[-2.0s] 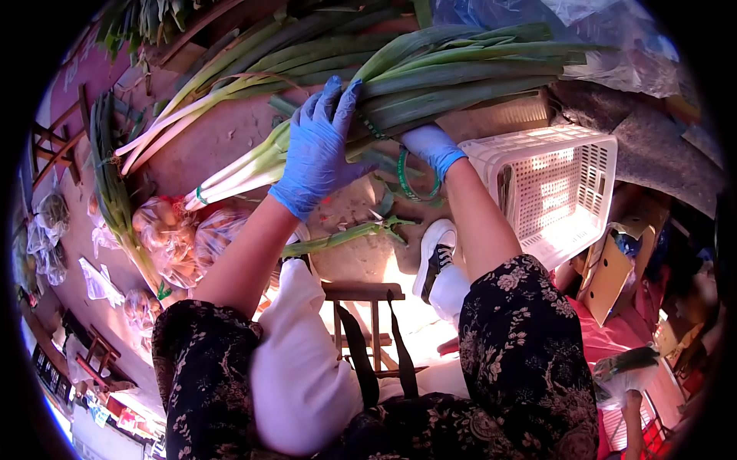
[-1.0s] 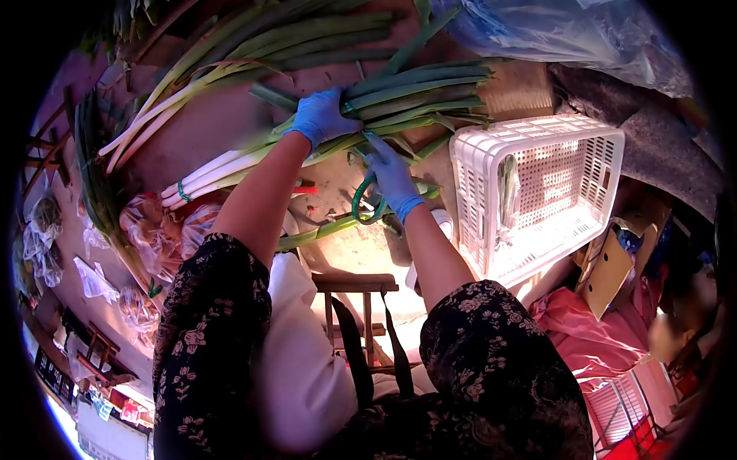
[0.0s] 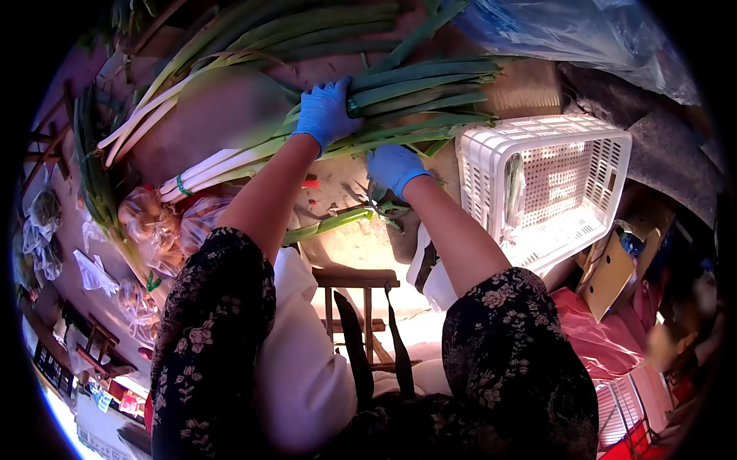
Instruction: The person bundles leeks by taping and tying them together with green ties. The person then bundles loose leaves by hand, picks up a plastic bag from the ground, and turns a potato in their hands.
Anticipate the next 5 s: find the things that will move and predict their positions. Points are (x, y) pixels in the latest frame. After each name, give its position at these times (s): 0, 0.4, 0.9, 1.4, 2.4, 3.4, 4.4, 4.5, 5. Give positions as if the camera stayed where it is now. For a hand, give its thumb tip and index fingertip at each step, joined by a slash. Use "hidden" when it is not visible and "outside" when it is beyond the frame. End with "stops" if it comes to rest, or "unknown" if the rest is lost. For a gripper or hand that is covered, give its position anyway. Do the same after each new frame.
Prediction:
leek bundle with green tape: (340, 123) (335, 126) (335, 126) (333, 130) (311, 151) (299, 123) (320, 130) stops
roll of green tape: (379, 171) (382, 160) (338, 124) (311, 78) (320, 76) (334, 143) (362, 100) (353, 98) (324, 60)
left hand: (357, 115)/(347, 77) (357, 133)/(352, 88) (347, 131)/(353, 93) (320, 77)/(324, 78) (330, 73)/(333, 71) (276, 121)/(284, 103) (349, 91)/(348, 80) (341, 92)/(342, 84) (337, 66)/(345, 60)
right hand: (371, 163)/(375, 162) (367, 122)/(370, 137) (358, 111)/(336, 111) (376, 135)/(363, 164) (364, 176)/(366, 148) (341, 165)/(342, 161) (370, 146)/(377, 99) (381, 154)/(390, 111) (391, 194)/(392, 178)

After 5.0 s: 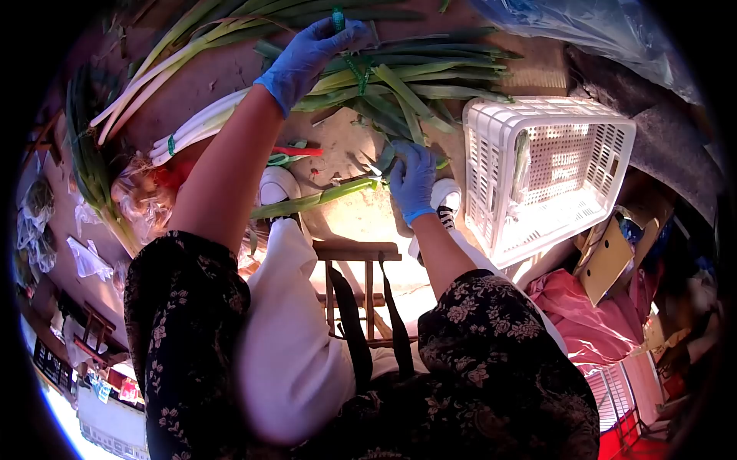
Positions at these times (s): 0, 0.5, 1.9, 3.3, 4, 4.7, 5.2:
leek bundle with green tape: (328, 90) (328, 90) (328, 90) (328, 90) (328, 90) (287, 86) (155, 19)
roll of green tape: (339, 23) (368, 19) (324, 26) (267, 26) (226, 107) (183, 138) (107, 153)
green-handled scissors: (382, 175) (382, 175) (394, 182) (389, 50) (357, 164) stops
left hand: (353, 29)/(360, 24) (369, 17)/(386, 17) (330, 23)/(340, 17) (267, 18)/(283, 19) (219, 107)/(231, 104) (178, 135)/(188, 130) (105, 157)/(108, 150)
right hand: (400, 163)/(401, 147) (409, 186)/(411, 174) (402, 202)/(390, 195) (367, 65)/(358, 58) (363, 84)/(363, 63) (272, 113)/(257, 78) (165, 46)/outside

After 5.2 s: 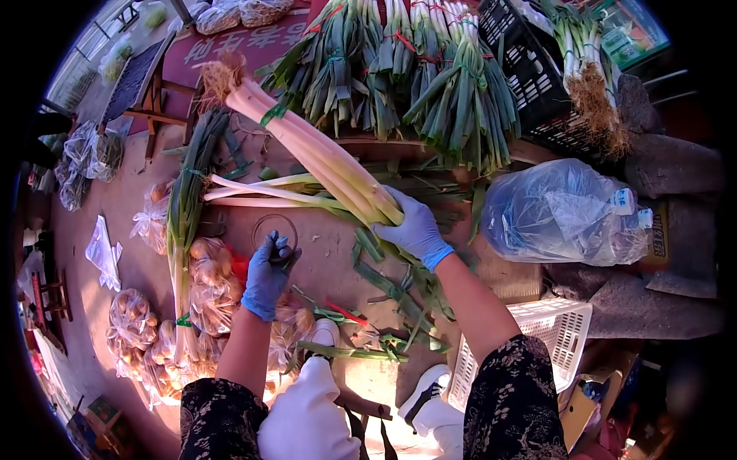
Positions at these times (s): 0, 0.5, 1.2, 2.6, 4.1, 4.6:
leek bundle with green tape: (386, 213) (371, 115) (329, 157) stops
roll of green tape: (274, 236) (274, 228) (246, 254) (211, 324) stops
bunch of loose leeks: (322, 193) (322, 193) (322, 193) (328, 250) (363, 269) (363, 269)
leek bundle with green ties: (181, 224) (181, 224) (181, 224) (181, 224) (203, 236) (264, 247)
left hand: (269, 236)/(276, 235) (268, 228)/(274, 226) (242, 252)/(248, 249) (205, 325)/(194, 328) (240, 344)/(248, 338) (229, 262)/(264, 253)
right hand: (377, 228)/(385, 189) (428, 38)/(425, 29) (366, 230)/(362, 184) (364, 276)/(367, 255) (246, 301)/(252, 300) (315, 316)/(313, 297)

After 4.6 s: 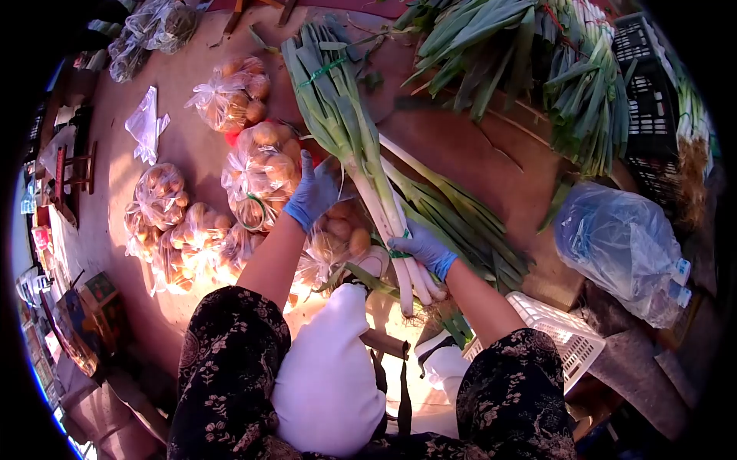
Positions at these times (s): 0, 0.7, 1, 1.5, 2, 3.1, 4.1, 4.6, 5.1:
leek bundle with green ties: (355, 149) (365, 219) (372, 232) (366, 221) (380, 208) stops
green tie strip: (324, 71) (324, 71) (358, 210) (358, 191) (365, 158) (376, 147) (380, 161) (376, 152) (367, 166)
left hand: (307, 154)/(348, 156) (321, 184)/(341, 175) (334, 193)/(358, 181) (320, 187)/(341, 182) (353, 164)/(338, 153) (368, 157)/(370, 149) (360, 171)/(363, 159) (358, 161)/(359, 155) (366, 166)/(362, 160)
right hand: (390, 243)/(388, 221) (400, 163)/(383, 167) (379, 133)/(362, 136) (403, 159)/(394, 153) (396, 162)/(390, 158) (382, 183)/(378, 176) (390, 157)/(388, 157) (382, 141)/(378, 135) (381, 167)/(379, 169)

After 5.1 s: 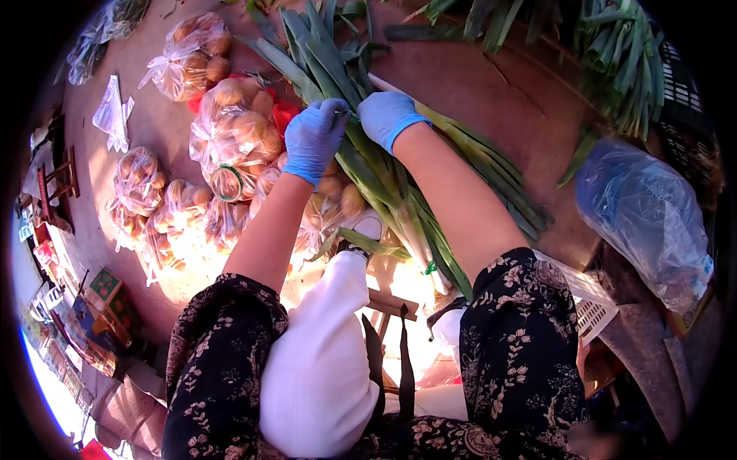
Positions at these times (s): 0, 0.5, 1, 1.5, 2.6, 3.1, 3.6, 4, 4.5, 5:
green tie strip: (351, 114) (334, 119) (340, 121) (341, 117) (358, 121) (345, 110) (346, 99) (361, 93) (356, 86) (362, 77)
left hand: (349, 114)/(343, 108) (340, 124)/(348, 129) (326, 130)/(335, 126) (330, 127)/(341, 124) (349, 124)/(346, 122) (339, 117)/(333, 116) (320, 117)/(317, 118) (349, 96)/(362, 106) (324, 94)/(332, 87) (356, 110)/(358, 98)
right hand: (370, 112)/(368, 115) (365, 126)/(359, 127) (373, 111)/(366, 108) (379, 131)/(372, 126) (371, 112)/(368, 120) (369, 105)/(374, 104) (387, 85)/(386, 82) (374, 82)/(377, 88) (412, 92)/(406, 86) (336, 107)/(334, 107)

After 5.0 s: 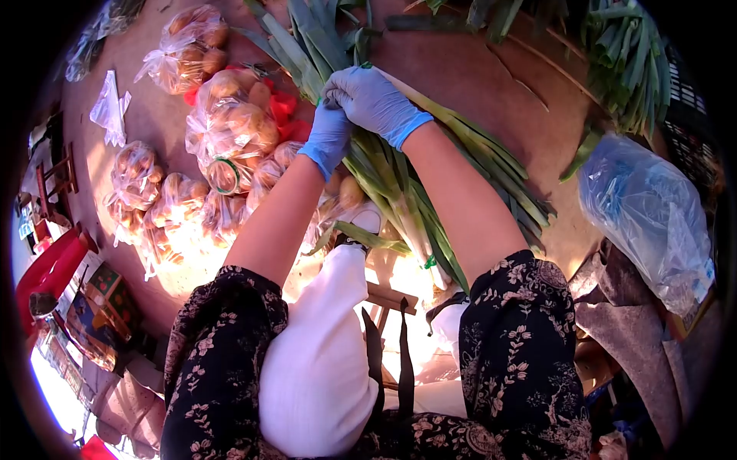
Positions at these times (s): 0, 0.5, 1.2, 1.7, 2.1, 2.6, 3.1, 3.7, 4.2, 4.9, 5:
green tie strip: (362, 67) (365, 81) (358, 86) (348, 79) (341, 93) (354, 97) (342, 94) (349, 91) (350, 84) (353, 76) (352, 75)
left hand: (355, 100)/(358, 88) (340, 86)/(350, 82) (343, 87)/(353, 83) (342, 92)/(348, 78) (351, 101)/(352, 84) (348, 104)/(347, 114) (307, 110)/(306, 117) (317, 73)/(331, 74) (358, 91)/(358, 76) (337, 82)/(345, 60) (340, 81)/(344, 60)
right hand: (334, 97)/(331, 97) (415, 70)/(406, 63) (373, 88)/(371, 84) (366, 75)/(364, 74) (361, 92)/(361, 92) (372, 89)/(369, 86) (394, 71)/(394, 69) (393, 91)/(398, 87) (359, 87)/(360, 76) (368, 52)/(369, 52) (365, 64)/(368, 62)

